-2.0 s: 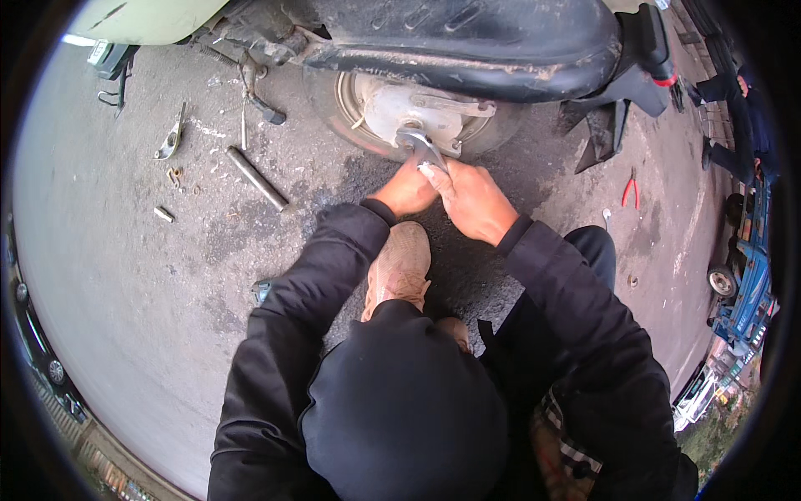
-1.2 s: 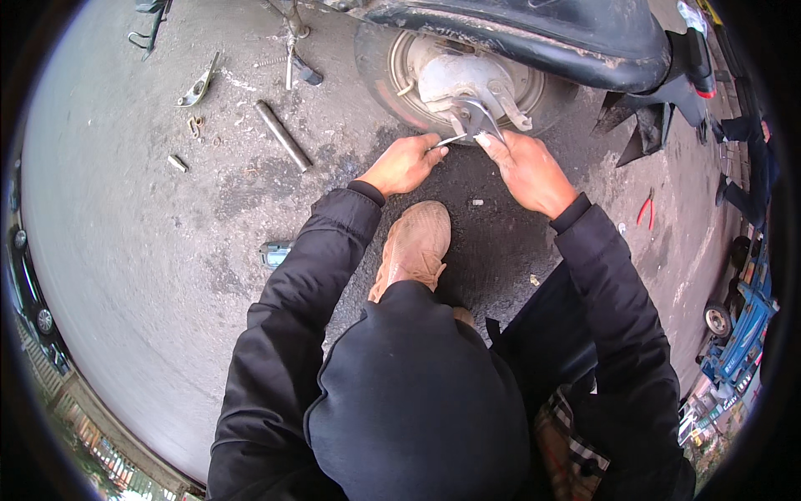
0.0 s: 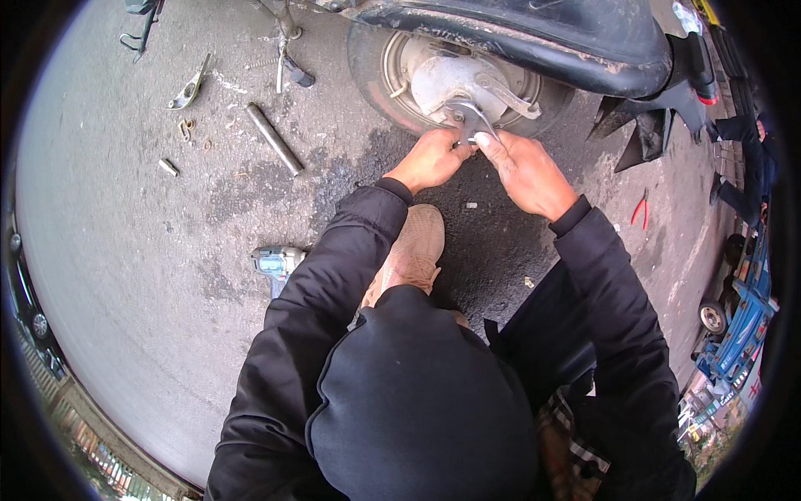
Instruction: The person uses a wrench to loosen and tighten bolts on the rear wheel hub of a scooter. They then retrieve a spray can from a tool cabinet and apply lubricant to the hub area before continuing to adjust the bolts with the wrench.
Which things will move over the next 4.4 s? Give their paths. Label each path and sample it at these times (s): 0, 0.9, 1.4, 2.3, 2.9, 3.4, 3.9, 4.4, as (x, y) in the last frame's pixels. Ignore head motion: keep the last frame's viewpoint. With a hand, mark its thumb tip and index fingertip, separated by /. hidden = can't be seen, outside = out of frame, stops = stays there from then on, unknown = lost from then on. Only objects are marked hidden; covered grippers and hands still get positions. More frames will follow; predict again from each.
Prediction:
small screwdriver: (457, 144) (440, 131) hidden hidden hidden hidden (436, 140) (440, 137)
left hand: (473, 150)/(466, 147) (452, 143)/(420, 143) (486, 148)/(469, 145) (489, 146)/(471, 151) (468, 151)/(450, 154) (457, 151)/(437, 154) (452, 148)/(429, 154) (446, 149)/(428, 149)

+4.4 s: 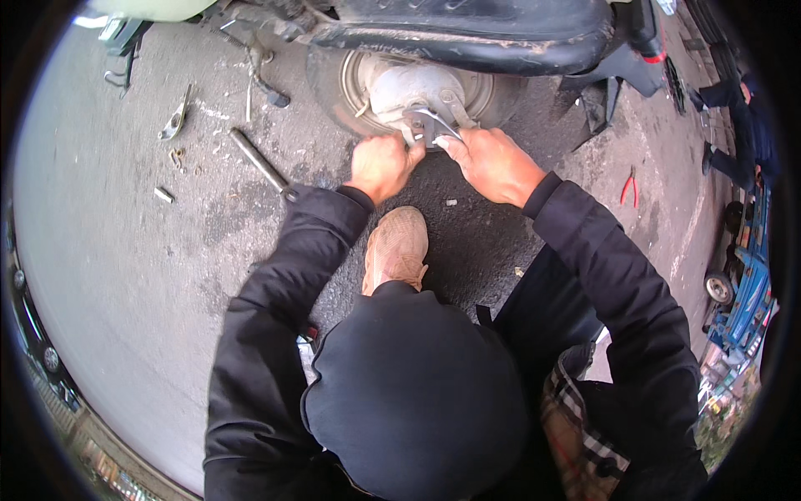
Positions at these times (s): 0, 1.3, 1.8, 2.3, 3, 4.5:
left hand: (420, 151)/(403, 153) (427, 147)/(407, 154) (444, 146)/(433, 151) (456, 145)/(448, 152) (454, 142)/(449, 137) (410, 131)/(367, 77)

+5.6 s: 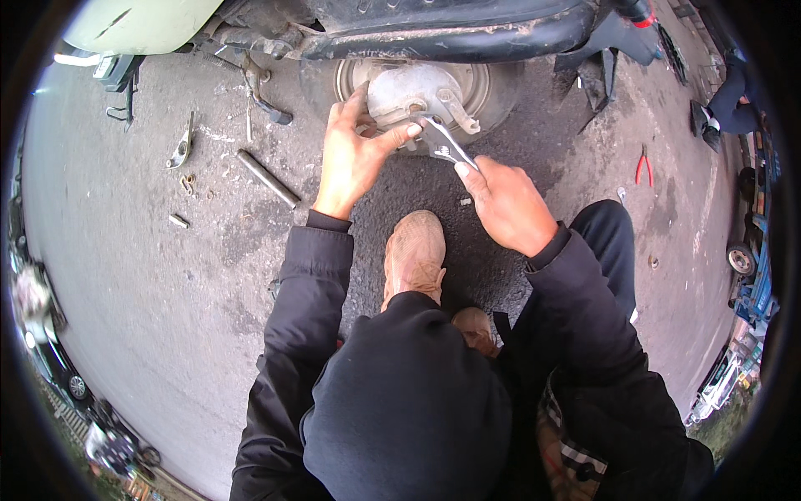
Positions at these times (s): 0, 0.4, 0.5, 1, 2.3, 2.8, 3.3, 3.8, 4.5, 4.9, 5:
large silver adjustable wrench: (458, 153) (469, 161) (476, 164) (480, 151) (450, 193) (435, 190) (457, 178) (481, 143) (473, 169) (481, 164) (477, 164)
left hand: (419, 133)/(366, 88) (410, 131)/(368, 88) (406, 133)/(370, 88) (408, 144)/(370, 94) (388, 91)/(362, 98) (381, 93)/(359, 105) (377, 94)/(359, 106) (383, 114)/(368, 116) (385, 112)/(362, 101) (294, 84)/(290, 95) (282, 70)/(282, 81)
right hand: (464, 168)/(478, 183) (477, 181)/(491, 191) (491, 190)/(505, 199) (469, 157)/(485, 165) (436, 217)/(442, 235) (417, 232)/(421, 250) (454, 211)/(459, 214) (502, 155)/(521, 169) (494, 205)/(511, 211) (507, 193)/(520, 205) (505, 193)/(519, 206)

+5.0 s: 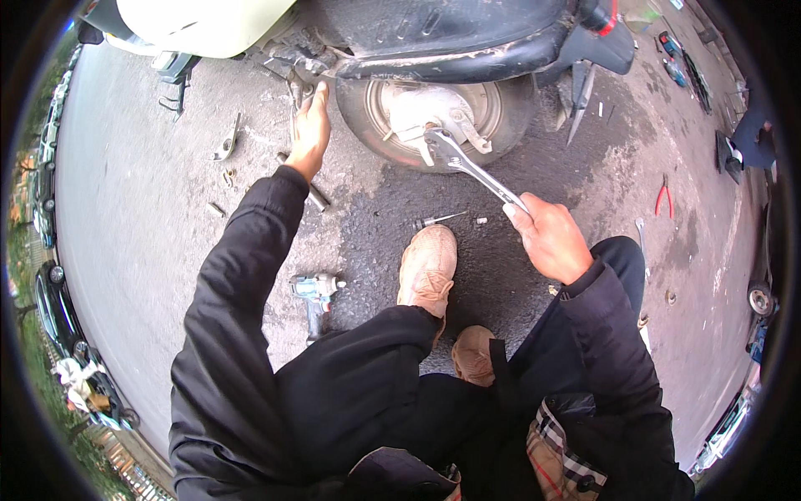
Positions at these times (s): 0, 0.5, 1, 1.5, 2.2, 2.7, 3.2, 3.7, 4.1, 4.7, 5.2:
large silver adjustable wrench: (484, 179) (489, 168) (475, 158) (470, 171) (446, 179) (472, 153) (490, 217) (496, 211) stops
left hand: (322, 86)/(322, 96) (326, 74)/(340, 78) (327, 69)/(342, 81) (325, 68)/(340, 81) (325, 65)/(339, 79) (325, 67)/(340, 80) (326, 67)/(341, 80) (393, 125)/(379, 126) (416, 135)/(398, 125) (410, 139)/(394, 126) (413, 136)/(392, 131)
right hand: (510, 208)/(525, 222) (513, 195)/(529, 207) (495, 170)/(513, 180) (498, 190)/(520, 199) (439, 194)/(455, 182) (448, 157)/(476, 151) (482, 228)/(493, 205) (477, 136)/(489, 108) (457, 115)/(467, 90) (456, 120)/(465, 95) (443, 131)/(463, 93)

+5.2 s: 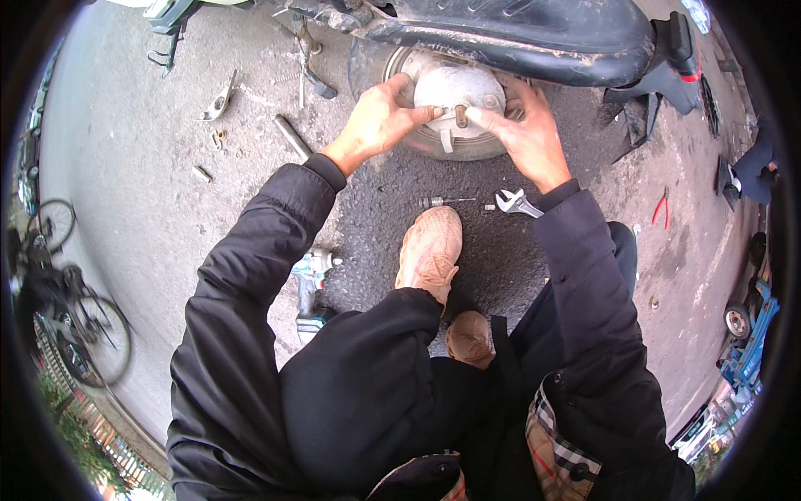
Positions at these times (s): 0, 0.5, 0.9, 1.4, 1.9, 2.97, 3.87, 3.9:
right hand: (472, 114)/(496, 77) (459, 120)/(493, 77) (456, 119)/(492, 64) (453, 125)/(493, 72) (449, 126)/(492, 71) (455, 128)/(495, 68) (461, 131)/(496, 71) (462, 132)/(499, 72)

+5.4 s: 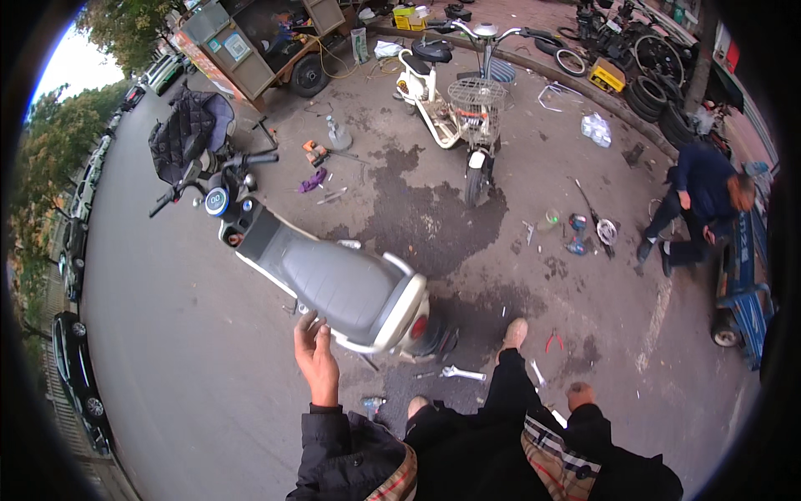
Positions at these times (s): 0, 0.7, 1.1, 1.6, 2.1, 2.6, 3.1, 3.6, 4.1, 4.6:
left hand: (322, 329)/(312, 315) (338, 315)/(338, 316) (303, 165)/(293, 170) (304, 160)/(300, 167) (276, 82)/(272, 86) (297, 88)/(293, 94) (283, 74)/(281, 79) (292, 71)/(290, 76) (296, 66)/(294, 70) (296, 60)/(294, 66)
right hand: (567, 392)/(572, 386) (540, 231)/(542, 230) (454, 136)/(456, 135) (389, 80)/(392, 81) (379, 51)/(382, 51) (341, 43)/(343, 41) (303, 38)/(303, 37) (294, 29)/(292, 29) (300, 36)/(299, 36) (301, 46)/(299, 47)

